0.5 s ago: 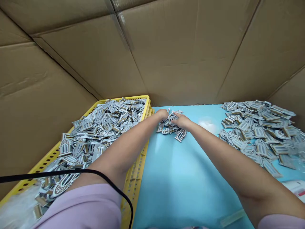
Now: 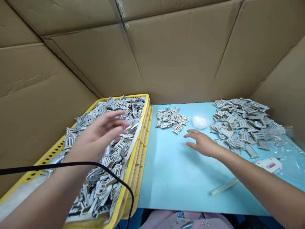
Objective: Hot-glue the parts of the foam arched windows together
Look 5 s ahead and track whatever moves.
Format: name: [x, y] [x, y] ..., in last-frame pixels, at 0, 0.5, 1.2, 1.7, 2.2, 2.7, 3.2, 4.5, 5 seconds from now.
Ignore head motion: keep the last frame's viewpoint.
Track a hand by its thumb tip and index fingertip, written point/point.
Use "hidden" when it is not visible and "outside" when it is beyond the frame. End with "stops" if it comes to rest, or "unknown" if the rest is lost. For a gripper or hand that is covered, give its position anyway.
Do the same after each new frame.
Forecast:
white and gold foam arched window: hidden [177, 131] [179, 156] stops
assembled foam arched windows with panes: hidden hidden hidden hidden hidden [250, 110] [224, 133] [212, 151] [211, 151]
heap of assembled foam arched windows: [241, 123] [241, 123] [242, 124] [241, 119] [244, 117] [241, 118] stops
left hand: [120, 131]/[122, 115] outside [184, 175]/[183, 158] [186, 172]/[185, 155] [185, 171]/[184, 155] [185, 171]/[183, 155] [210, 159]/[209, 147] [204, 147]/[214, 143] [204, 147]/[213, 142]
right hand: [186, 142]/[185, 137] [171, 144]/[170, 138] [210, 155]/[204, 143] [219, 139]/[212, 132] [221, 119]/[220, 112] [248, 114]/[250, 109] [235, 141]/[231, 132] unknown

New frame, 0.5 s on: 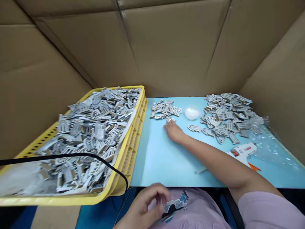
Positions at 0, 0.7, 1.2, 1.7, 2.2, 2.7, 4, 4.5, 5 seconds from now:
white and gold foam arched window: [171, 121] [171, 142] stops
assembled foam arched windows with panes: hidden hidden hidden hidden [237, 104] [210, 120] [197, 132] stops
heap of assembled foam arched windows: [227, 116] [228, 115] [229, 111] [231, 109] [229, 110] stops
left hand: [162, 215]/[165, 208] [175, 159]/[174, 144] [177, 156]/[176, 141] [176, 156]/[175, 141] [176, 156]/[175, 141] [196, 140]/[197, 131] [191, 128]/[200, 126] [191, 128]/[200, 125] [180, 124]/[200, 126]
right hand: [164, 133]/[164, 128] [199, 142]/[195, 132] [208, 129]/[203, 123] [212, 112]/[211, 105] [235, 107]/[237, 103] [219, 126]/[216, 118] unknown

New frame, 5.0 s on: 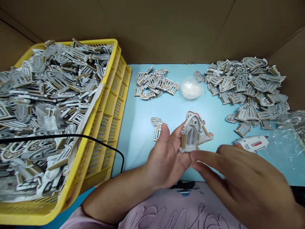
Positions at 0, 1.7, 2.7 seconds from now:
assembled foam arched windows with panes: [193, 132] [188, 139] [181, 139]
left hand: [164, 119]/[201, 119] [175, 131]/[195, 122] [167, 130]/[188, 121]
right hand: [195, 161]/[190, 154] [198, 155]/[196, 149] [211, 158]/[205, 163]

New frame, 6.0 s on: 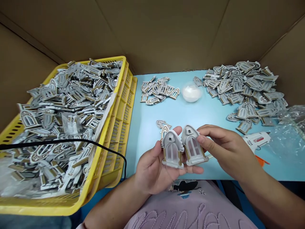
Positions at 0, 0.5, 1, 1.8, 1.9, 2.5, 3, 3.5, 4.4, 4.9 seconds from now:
white and gold foam arched window: [164, 132] [164, 132] [164, 132] [164, 132] [164, 132] [164, 132] [164, 132] [164, 132] [147, 127] [156, 145]
assembled foam arched windows with panes: [183, 147] [185, 137] [253, 72] hidden hidden hidden hidden hidden hidden hidden
white and gold foam arched window: hidden hidden hidden hidden hidden [183, 130] [176, 131] [171, 130] [160, 139] [160, 139]
white and gold foam arched window: hidden hidden hidden hidden hidden [187, 124] [179, 116] [191, 132] [186, 142] [186, 142]
white and gold foam arched window: hidden hidden hidden [150, 103] [152, 106] [163, 112] [163, 112] [163, 112] [160, 111] [163, 110]
left hand: [162, 138]/[178, 128] [172, 132]/[179, 124] [182, 144]/[184, 135] [195, 160]/[198, 148] [198, 160]/[200, 149] [189, 163]/[194, 152] [172, 145]/[172, 132] [170, 136]/[169, 138] [146, 131]/[145, 130] [152, 148]/[155, 148]
right hand: [196, 137]/[194, 144] [188, 126]/[188, 133] [261, 64]/[266, 63] unknown

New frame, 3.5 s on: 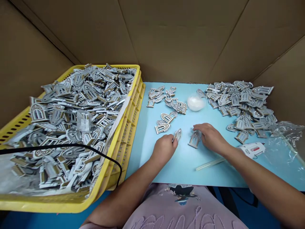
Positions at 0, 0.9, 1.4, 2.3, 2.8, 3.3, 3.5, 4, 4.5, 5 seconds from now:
white and gold foam arched window: [162, 128] [153, 131] [161, 149] [176, 150] [176, 150] [176, 150] [176, 150] [176, 150] [177, 150] [171, 145]
white and gold foam arched window: [161, 123] [161, 123] [162, 131] [184, 135] [184, 135] [184, 135] [184, 135] [184, 135] [184, 135] [177, 129]
white and gold foam arched window: [177, 135] [167, 143] [167, 143] [170, 133] [172, 133] [172, 133] [172, 133] [172, 133] [172, 133] [168, 127]
white and gold foam arched window: [194, 139] [190, 148] [190, 148] [190, 148] [190, 148] [190, 148] [190, 148] [190, 148] [190, 148] [183, 145]
white and gold foam arched window: [168, 117] [166, 116] [169, 116] [167, 120] [180, 117] [180, 118] [174, 117] [159, 147] hidden hidden
white and gold foam arched window: hidden hidden hidden [182, 107] [184, 107] [192, 131] [192, 131] [192, 131] [191, 130] [183, 128]
white and gold foam arched window: hidden hidden hidden hidden hidden [184, 107] [177, 105] [199, 119] [201, 133] [199, 136]
left hand: [175, 140]/[173, 143] [152, 134]/[151, 133] [158, 150]/[161, 151] [169, 132]/[166, 128] [171, 125]/[167, 120] [179, 115]/[175, 111] [177, 118]/[173, 115] [159, 145]/[158, 137] [180, 152]/[176, 131] [172, 142]/[173, 129]
right hand: [194, 137]/[193, 132] [162, 123]/[163, 119] [159, 131]/[161, 126] [168, 123]/[167, 118] [183, 113]/[184, 110] [188, 117]/[189, 113] [177, 111]/[179, 106] [196, 118]/[198, 113] [197, 138]/[192, 128] [184, 135]/[180, 127]

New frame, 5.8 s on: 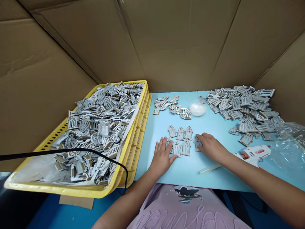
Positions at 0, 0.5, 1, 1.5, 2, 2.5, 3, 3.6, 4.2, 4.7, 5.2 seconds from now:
white and gold foam arched window: [186, 113] [186, 113] [186, 113] [190, 122] [193, 131] [193, 132] [188, 130] [188, 130] [188, 130] [188, 130] hidden
white and gold foam arched window: hidden hidden hidden [185, 114] [184, 111] [203, 129] [200, 132] [200, 132] [200, 132] hidden hidden
translucent window pane film: hidden hidden hidden hidden hidden hidden [201, 106] [200, 104] [177, 131] [173, 130] [164, 134]
left hand: [176, 155]/[172, 142] [183, 142]/[185, 133] [176, 142]/[180, 138] [184, 132]/[184, 126] [186, 117]/[184, 113] [194, 136]/[196, 129] [194, 138]/[193, 133] [178, 135]/[180, 132] [178, 130]/[181, 130] [170, 150]/[172, 151] [168, 149]/[170, 150]
right hand: [196, 146]/[196, 139] [187, 131]/[187, 126] [185, 128]/[184, 123] [189, 127]/[191, 123] [193, 134]/[195, 131] [199, 126]/[201, 124] [198, 110]/[199, 106] [200, 104]/[203, 103] [180, 133]/[181, 136] [175, 131]/[175, 130] [164, 136]/[163, 135]

